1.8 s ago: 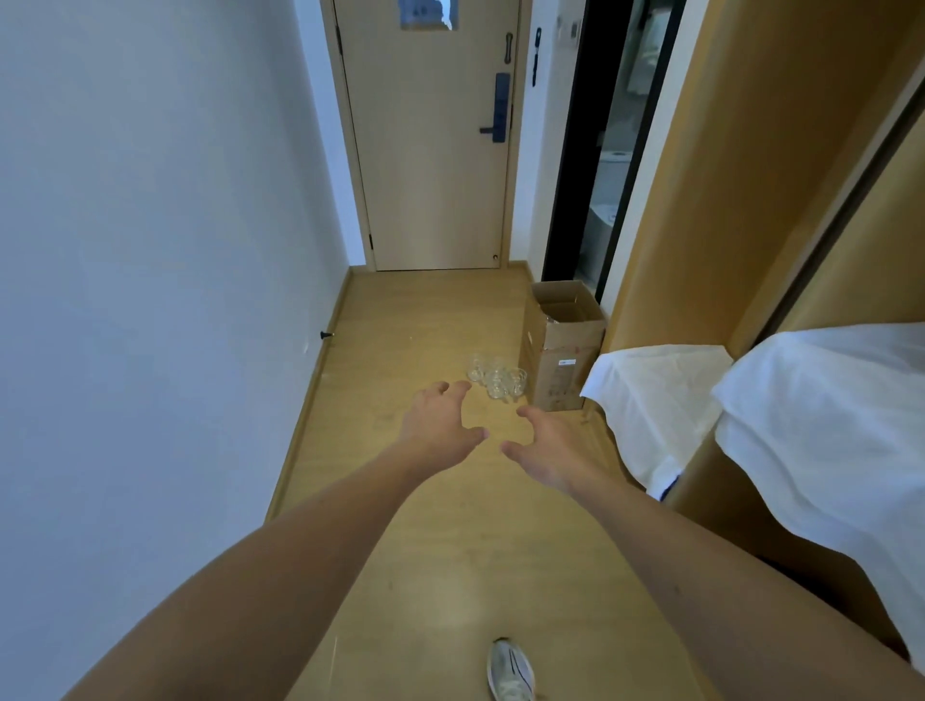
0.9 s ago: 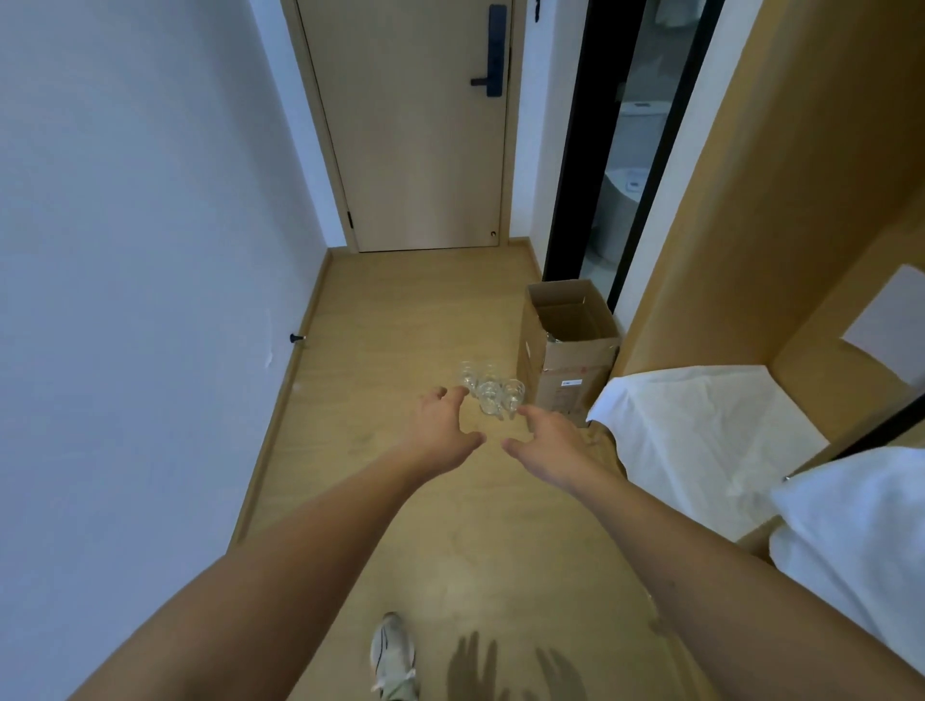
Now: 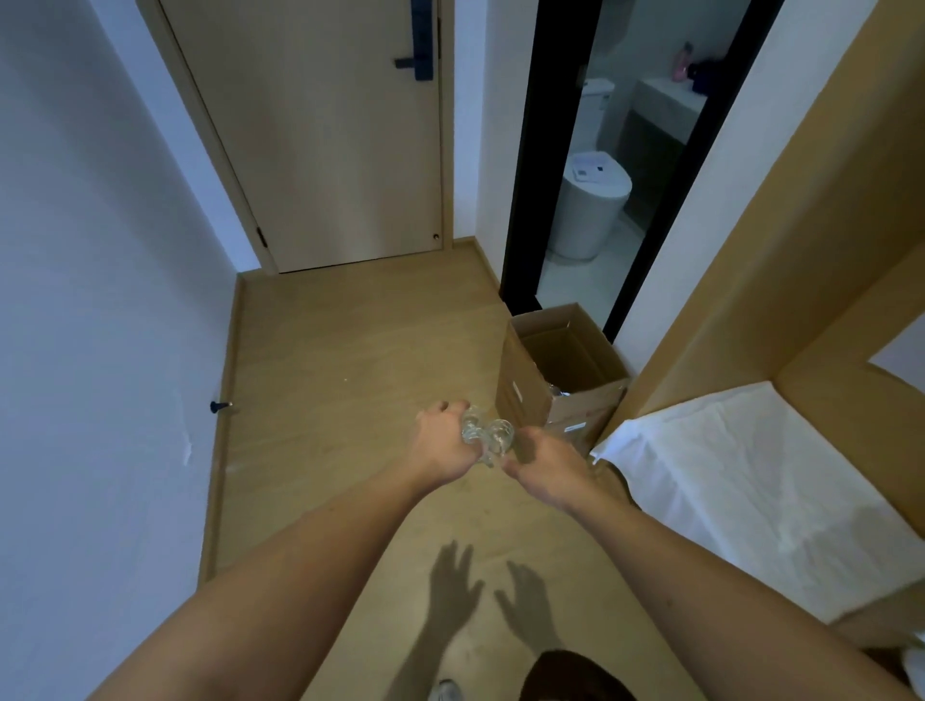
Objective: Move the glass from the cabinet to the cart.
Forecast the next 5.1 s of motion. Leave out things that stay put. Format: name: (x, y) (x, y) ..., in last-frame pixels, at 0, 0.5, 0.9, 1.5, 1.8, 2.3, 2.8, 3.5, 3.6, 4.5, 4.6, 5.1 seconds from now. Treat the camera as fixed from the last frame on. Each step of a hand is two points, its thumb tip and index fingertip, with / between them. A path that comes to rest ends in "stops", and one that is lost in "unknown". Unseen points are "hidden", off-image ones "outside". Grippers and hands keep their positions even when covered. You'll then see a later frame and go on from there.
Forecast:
clear dimpled glass mug: (478, 439) (478, 439) (478, 439) (478, 439) (478, 439) (478, 439) (476, 443) (473, 422) (471, 407) (358, 113) (321, 69) outside
clear dimpled glass mug: (500, 435) (500, 435) (500, 435) (500, 435) (500, 435) (500, 435) (503, 434) (507, 426) (507, 413) (430, 130) (411, 98) outside
left hand: (483, 447)/(467, 411) (495, 389)/(479, 364) (510, 365)/(496, 352) (493, 398)/(479, 390) (491, 439)/(478, 430) (493, 455)/(492, 461) (492, 452)/(494, 455) (477, 431)/(483, 438) (476, 416)/(482, 424) (361, 104)/(374, 123) (327, 57)/(343, 81) outside
right hand: (497, 460)/(513, 436) (514, 396)/(524, 383) (522, 385)/(531, 383) (502, 422)/(512, 421) (501, 447)/(510, 445) (496, 453)/(502, 453) (498, 448)/(495, 455) (506, 436)/(505, 442) (507, 421)/(505, 429) (440, 123)/(444, 144) (421, 84)/(426, 111) outside/(302, 10)

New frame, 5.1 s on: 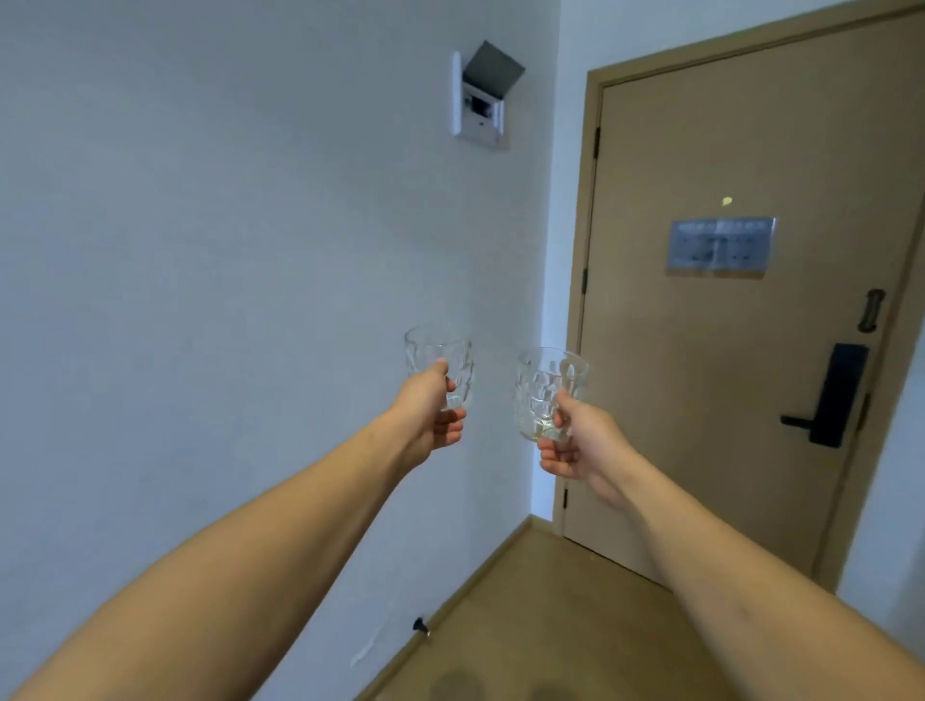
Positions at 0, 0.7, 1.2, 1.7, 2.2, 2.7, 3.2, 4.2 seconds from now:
clear dimpled glass mug: (439, 366) outside hidden hidden hidden hidden hidden hidden
clear dimpled glass mug: (551, 392) (198, 450) hidden hidden hidden hidden hidden hidden
left hand: (443, 368)/(451, 390) outside unknown
right hand: (558, 391)/(560, 424) (219, 442)/(223, 491) unknown

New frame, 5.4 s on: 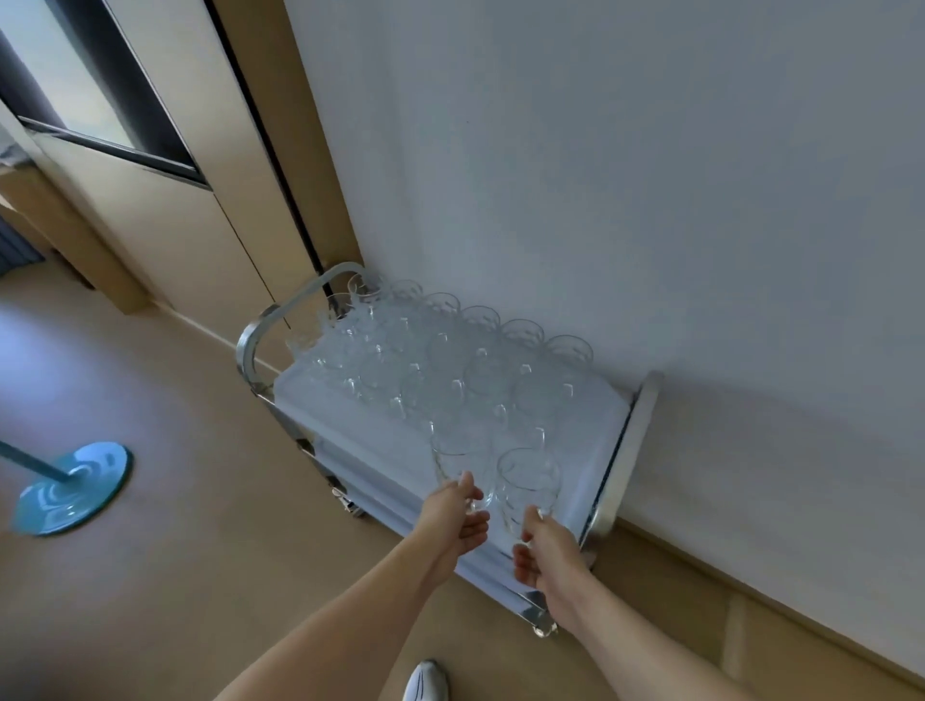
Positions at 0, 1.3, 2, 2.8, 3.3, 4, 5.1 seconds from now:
clear dimpled glass mug: (465, 460) (471, 433) (470, 423) (470, 423) (470, 423) hidden hidden
clear dimpled glass mug: (528, 489) (522, 460) (518, 449) (518, 449) (518, 449) hidden hidden
left hand: (468, 474)/(482, 499) (479, 458)/(469, 474) (468, 460)/(462, 464) (633, 506)/(632, 471) outside unknown
right hand: (530, 512)/(516, 532) (530, 495)/(515, 508) (524, 482)/(519, 489) (673, 550)/(708, 530) outside unknown

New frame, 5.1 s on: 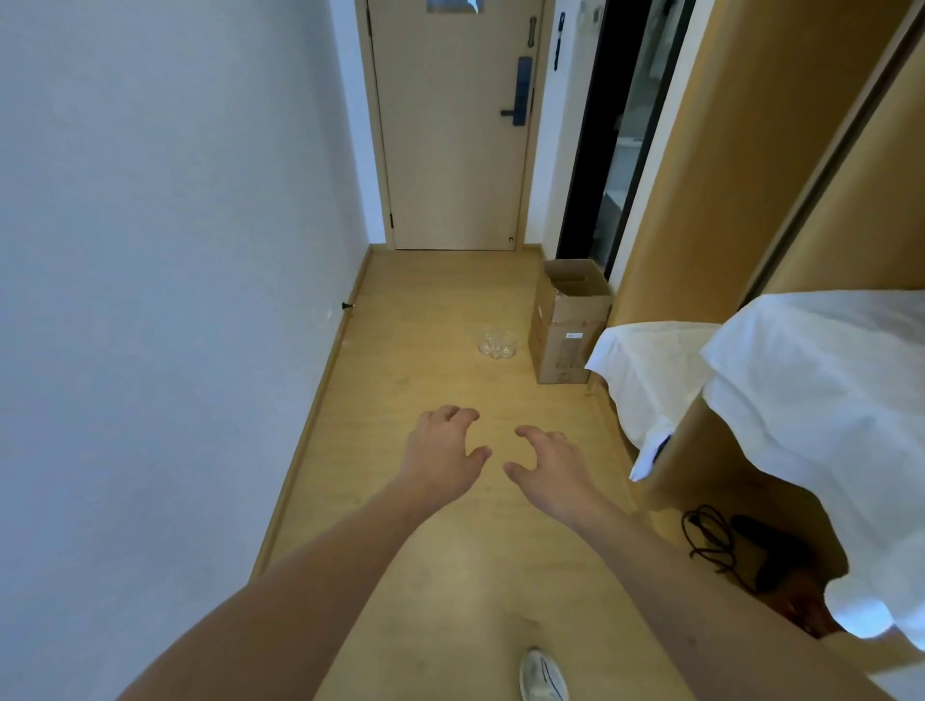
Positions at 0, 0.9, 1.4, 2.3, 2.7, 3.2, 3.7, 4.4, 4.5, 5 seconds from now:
left hand: (488, 445)/(475, 410) (541, 317)/(526, 302) (519, 277)/(509, 265) (479, 246)/(471, 241) (488, 234)/(482, 231) (493, 239)/(486, 240) (487, 266)/(482, 268) (490, 334)/(484, 337) (490, 339)/(486, 345) (496, 343)/(496, 342)
right hand: (504, 460)/(515, 427) (553, 325)/(557, 313) (530, 290)/(538, 282) (489, 252)/(497, 248) (498, 239)/(504, 238) (504, 246)/(508, 249) (497, 275)/(503, 280) (496, 339)/(500, 343) (494, 341)/(497, 345) (496, 346)/(494, 348)

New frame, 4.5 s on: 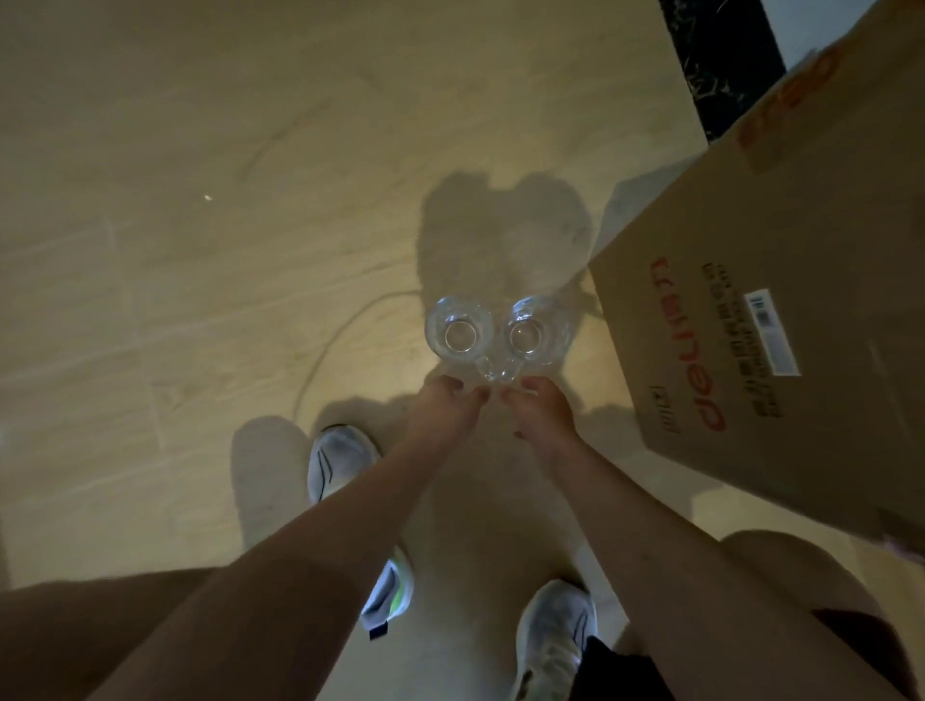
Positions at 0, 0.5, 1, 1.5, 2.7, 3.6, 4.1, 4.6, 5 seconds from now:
clear dimpled glass mug: (460, 330) (457, 328) (456, 326) (446, 312) hidden hidden hidden hidden hidden
clear dimpled glass mug: (535, 330) (537, 328) (537, 327) (608, 323) hidden hidden hidden hidden hidden
left hand: (484, 385)/(468, 393) (502, 364)/(501, 368) (496, 365)/(502, 369) (470, 373)/(477, 379) unknown
right hand: (498, 386)/(510, 382) (502, 363)/(494, 369) (504, 365)/(489, 370) (598, 378)/(583, 400) unknown

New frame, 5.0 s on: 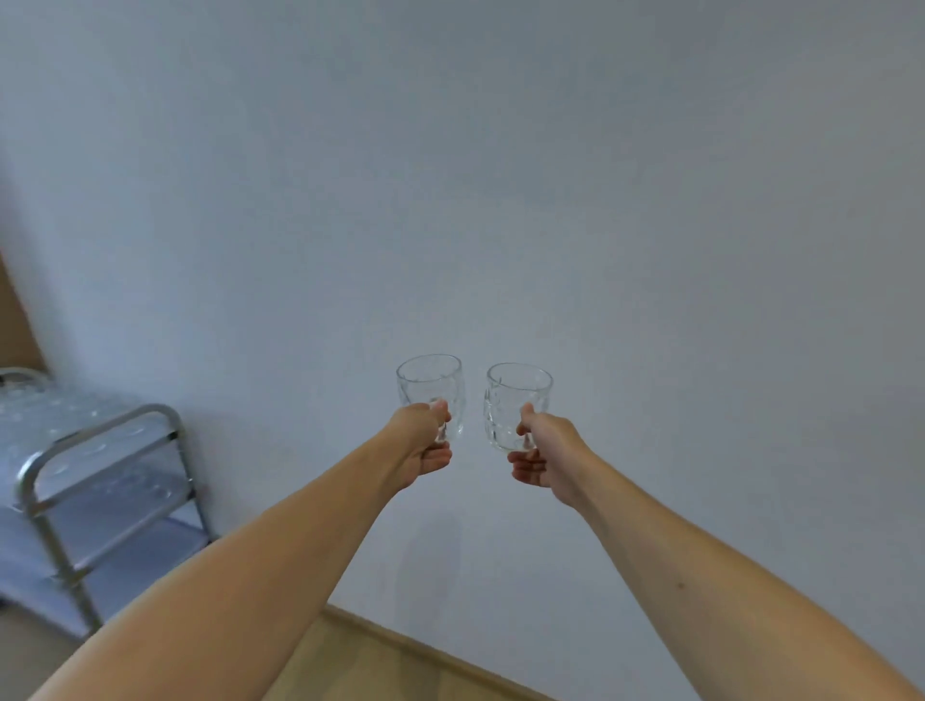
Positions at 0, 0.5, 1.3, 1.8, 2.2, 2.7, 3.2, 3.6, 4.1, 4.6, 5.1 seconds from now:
clear dimpled glass mug: (431, 393) (245, 354) outside outside outside outside outside outside outside outside outside
clear dimpled glass mug: (517, 405) (319, 355) (87, 358) outside outside outside outside outside outside outside outside
left hand: (441, 408)/(450, 424) (261, 359)/(271, 374) (4, 371)/(21, 381) outside outside outside outside outside outside outside outside
right hand: (525, 409)/(518, 435) (331, 355)/(327, 380) (104, 356)/(103, 378) outside outside outside outside outside outside outside outside

